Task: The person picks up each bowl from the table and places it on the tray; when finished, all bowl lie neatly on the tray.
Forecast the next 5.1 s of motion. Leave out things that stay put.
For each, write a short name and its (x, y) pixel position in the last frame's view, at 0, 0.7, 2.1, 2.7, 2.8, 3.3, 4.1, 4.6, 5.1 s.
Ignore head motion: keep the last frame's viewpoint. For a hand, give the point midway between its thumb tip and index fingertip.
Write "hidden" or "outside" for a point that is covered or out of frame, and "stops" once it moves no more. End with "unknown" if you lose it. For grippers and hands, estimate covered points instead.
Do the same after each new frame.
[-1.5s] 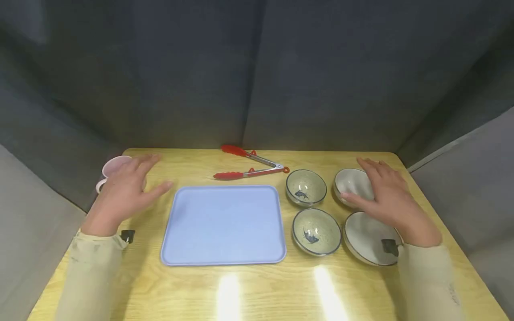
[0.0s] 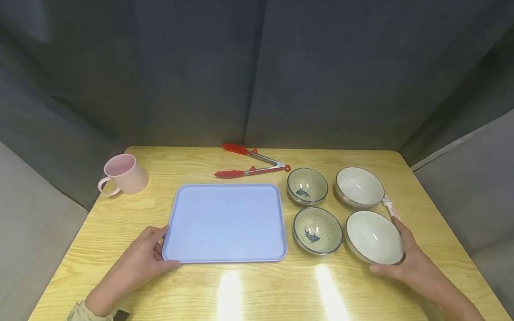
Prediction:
white bowl with dark rim: (373, 238) (379, 226) (194, 187) (188, 189) (189, 190) stops
right hand: (389, 236) (390, 225) (209, 186) (204, 188) (204, 188) (204, 191) (219, 186) (256, 184) (325, 183)

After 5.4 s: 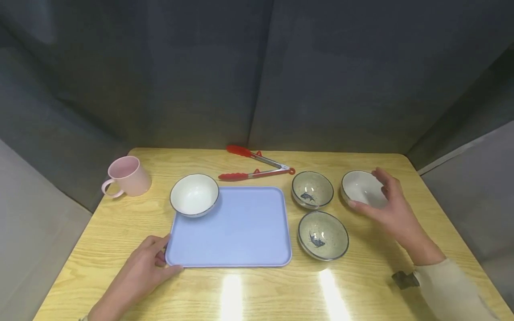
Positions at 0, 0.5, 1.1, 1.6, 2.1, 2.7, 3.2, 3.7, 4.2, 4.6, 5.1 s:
white bowl with dark rim: (365, 191) (365, 191) (365, 192) (366, 191) (366, 192) (358, 184) (340, 183) (320, 187) (299, 189) (275, 190) (260, 187)
right hand: (369, 184) (385, 190) (379, 192) (376, 193) (377, 193) (368, 184) (352, 185) (332, 187) (310, 190) (289, 190) (275, 187)

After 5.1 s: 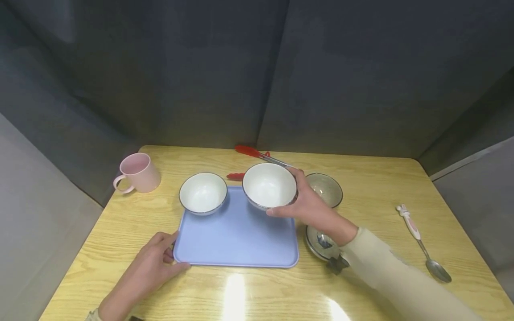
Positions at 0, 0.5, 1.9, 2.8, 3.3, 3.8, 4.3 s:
white bowl with dark rim: (269, 187) (256, 193) stops
right hand: (284, 188) (266, 193) (265, 196) (275, 192) (296, 202) (330, 220) (350, 235)

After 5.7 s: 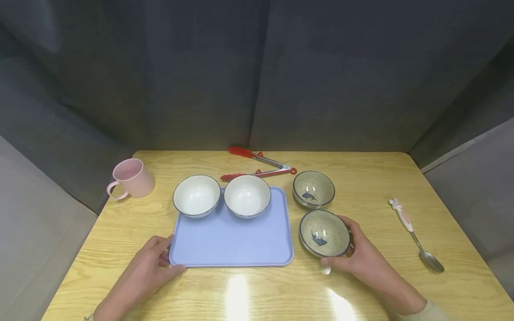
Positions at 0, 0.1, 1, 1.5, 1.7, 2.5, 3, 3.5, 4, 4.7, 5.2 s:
gray-green bowl with fish design: (324, 234) (325, 233) (304, 234) (272, 233) (262, 233) (222, 241) (204, 243) (199, 242) stops
right hand: (335, 235) (335, 235) (315, 233) (285, 233) (276, 233) (237, 238) (220, 240) (215, 238) (217, 236) (236, 226) (283, 210)

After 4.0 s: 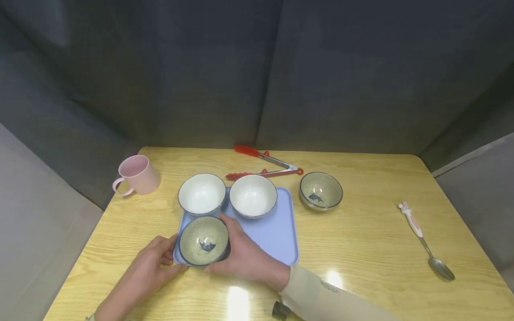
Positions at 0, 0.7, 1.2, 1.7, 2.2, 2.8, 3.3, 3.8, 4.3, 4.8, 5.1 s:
gray-green bowl with fish design: (320, 192) (320, 192) (320, 192) (320, 192) (320, 192) (321, 191) (321, 191) (321, 192) (319, 194) (305, 207) (289, 222)
right hand: (222, 236) (241, 227) (289, 211) (336, 188) (340, 188) (334, 192) (332, 192) (331, 193) (330, 196) (315, 208) (301, 222)

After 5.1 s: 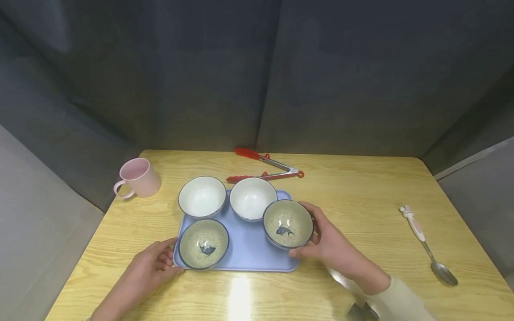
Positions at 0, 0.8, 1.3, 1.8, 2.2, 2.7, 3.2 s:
gray-green bowl with fish design: (288, 225) (262, 245) (255, 248) (254, 247) (255, 246) (254, 245) hidden
right hand: (301, 225) (276, 245) (269, 247) stops

